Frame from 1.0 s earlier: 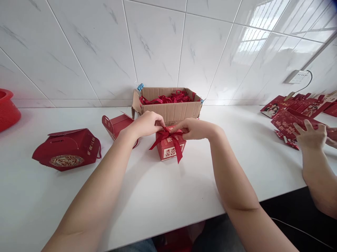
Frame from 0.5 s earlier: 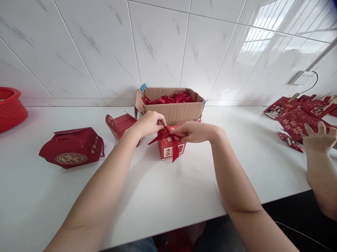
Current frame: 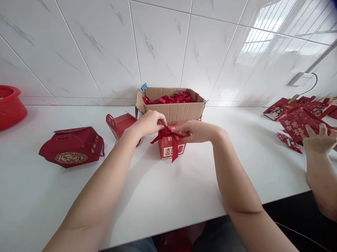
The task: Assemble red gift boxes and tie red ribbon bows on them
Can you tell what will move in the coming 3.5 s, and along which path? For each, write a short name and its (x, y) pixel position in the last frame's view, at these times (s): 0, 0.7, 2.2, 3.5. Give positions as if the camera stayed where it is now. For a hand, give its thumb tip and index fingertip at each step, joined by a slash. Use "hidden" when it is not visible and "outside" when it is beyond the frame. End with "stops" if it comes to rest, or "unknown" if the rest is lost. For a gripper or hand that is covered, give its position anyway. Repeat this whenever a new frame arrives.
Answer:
red gift box with ribbon bow: (172, 144) (171, 144) (167, 138) (168, 145)
left hand: (162, 127)/(165, 128) (162, 127)/(166, 127) (158, 119)/(156, 116) (166, 128)/(157, 130)
right hand: (183, 143)/(181, 143) (184, 144)/(188, 139) (186, 131)/(182, 135) (177, 136)/(166, 137)

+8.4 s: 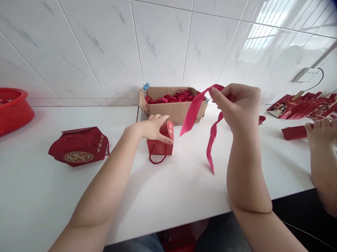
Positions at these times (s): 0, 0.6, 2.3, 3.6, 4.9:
red gift box with cord handle: (161, 141) (162, 139) (161, 141) (162, 139) (180, 145)
long red satin ribbon: (217, 98) (206, 104) (191, 138) (177, 133) (193, 143)
left hand: (173, 144)/(169, 119) (169, 98)/(168, 111) (169, 132)/(166, 129) unknown
right hand: (212, 91)/(219, 107) (205, 107)/(220, 116) (177, 124)/(189, 128) (170, 108)/(169, 116) (178, 110)/(179, 114)

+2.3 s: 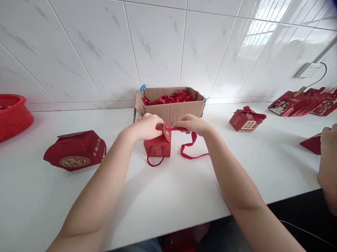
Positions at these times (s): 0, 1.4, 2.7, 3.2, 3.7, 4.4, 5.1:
red gift box with cord handle: (158, 143) (158, 142) (177, 148) stops
long red satin ribbon: (189, 140) (173, 135) (190, 145) (190, 145) (190, 145) (190, 145) (162, 125)
right hand: (174, 126)/(185, 130) (165, 110)/(164, 118) (174, 111)/(175, 115) (173, 111)/(174, 115) (174, 110)/(174, 114) (170, 118)/(172, 119) (176, 112)/(179, 120)

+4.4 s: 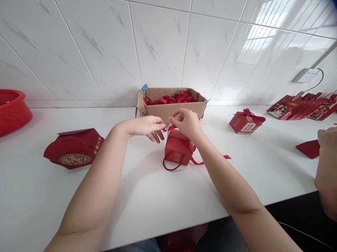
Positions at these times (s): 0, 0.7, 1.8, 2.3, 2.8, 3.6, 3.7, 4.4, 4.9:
red gift box with cord handle: (179, 148) (179, 148) (172, 148) (172, 148) (167, 157) (164, 162) (164, 162) (164, 158) (163, 164)
long red satin ribbon: (191, 146) (164, 125) (150, 111) (144, 104) (145, 99) (156, 107) (156, 107) (158, 110) (177, 103)
left hand: (172, 126)/(167, 131) (123, 77)/(125, 86) unknown
right hand: (171, 119)/(173, 120) (178, 113)/(180, 121) (186, 135)/(182, 131) (187, 122)/(195, 125) (174, 118)/(182, 127) (180, 139)/(165, 127) (181, 139)/(166, 128) (178, 103)/(179, 111) (180, 98)/(184, 115)

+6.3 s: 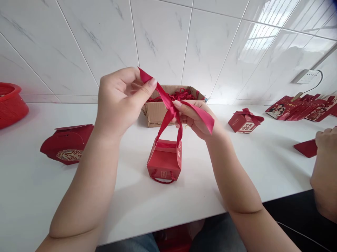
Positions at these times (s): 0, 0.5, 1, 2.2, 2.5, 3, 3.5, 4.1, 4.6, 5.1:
red gift box with cord handle: (164, 160) (164, 161) (165, 161) (163, 150) (161, 152) (157, 150) (161, 151) (158, 151) stops
long red satin ribbon: (172, 108) (171, 114) (174, 123) (169, 121) (168, 129) (162, 135) (163, 137) (160, 140) stops
left hand: (161, 83)/(159, 89) (157, 76)/(156, 78) (160, 145)/(161, 148) (164, 98)/(165, 110) (159, 97)/(161, 108) (151, 100)/(153, 107) (151, 105)/(153, 111) (151, 109)/(152, 114) (155, 113)/(154, 118) (155, 115)/(154, 120)
right hand: (174, 100)/(173, 115) (173, 102)/(164, 119) (175, 101)/(174, 121) (182, 134)/(168, 139) (191, 149)/(174, 158) (190, 162)/(174, 173) unknown

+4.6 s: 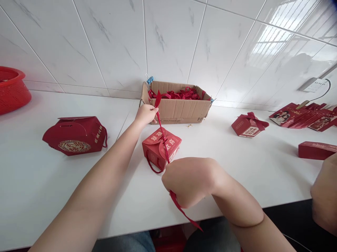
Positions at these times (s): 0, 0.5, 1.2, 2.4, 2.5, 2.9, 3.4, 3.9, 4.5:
red gift box with cord handle: (162, 148) (162, 149) (161, 148) (164, 147) (164, 147) (174, 147) stops
long red satin ribbon: (164, 139) (163, 139) (163, 139) (167, 137) (167, 138) (186, 138) (174, 141) stops
left hand: (159, 110)/(158, 115) (159, 112)/(158, 117) (157, 111)/(157, 117) (125, 120)/(114, 120) (136, 118)/(121, 119) (169, 141)/(165, 133) (170, 144)/(166, 142) (168, 144)/(164, 140) (169, 143)/(161, 140)
right hand: (188, 197)/(189, 194) (187, 199)/(190, 198) (185, 198)/(191, 201) (214, 106)/(210, 109) (217, 107)/(212, 111) (219, 107)/(219, 102) (181, 143)/(173, 138) (179, 145)/(175, 140) (185, 142)/(185, 141)

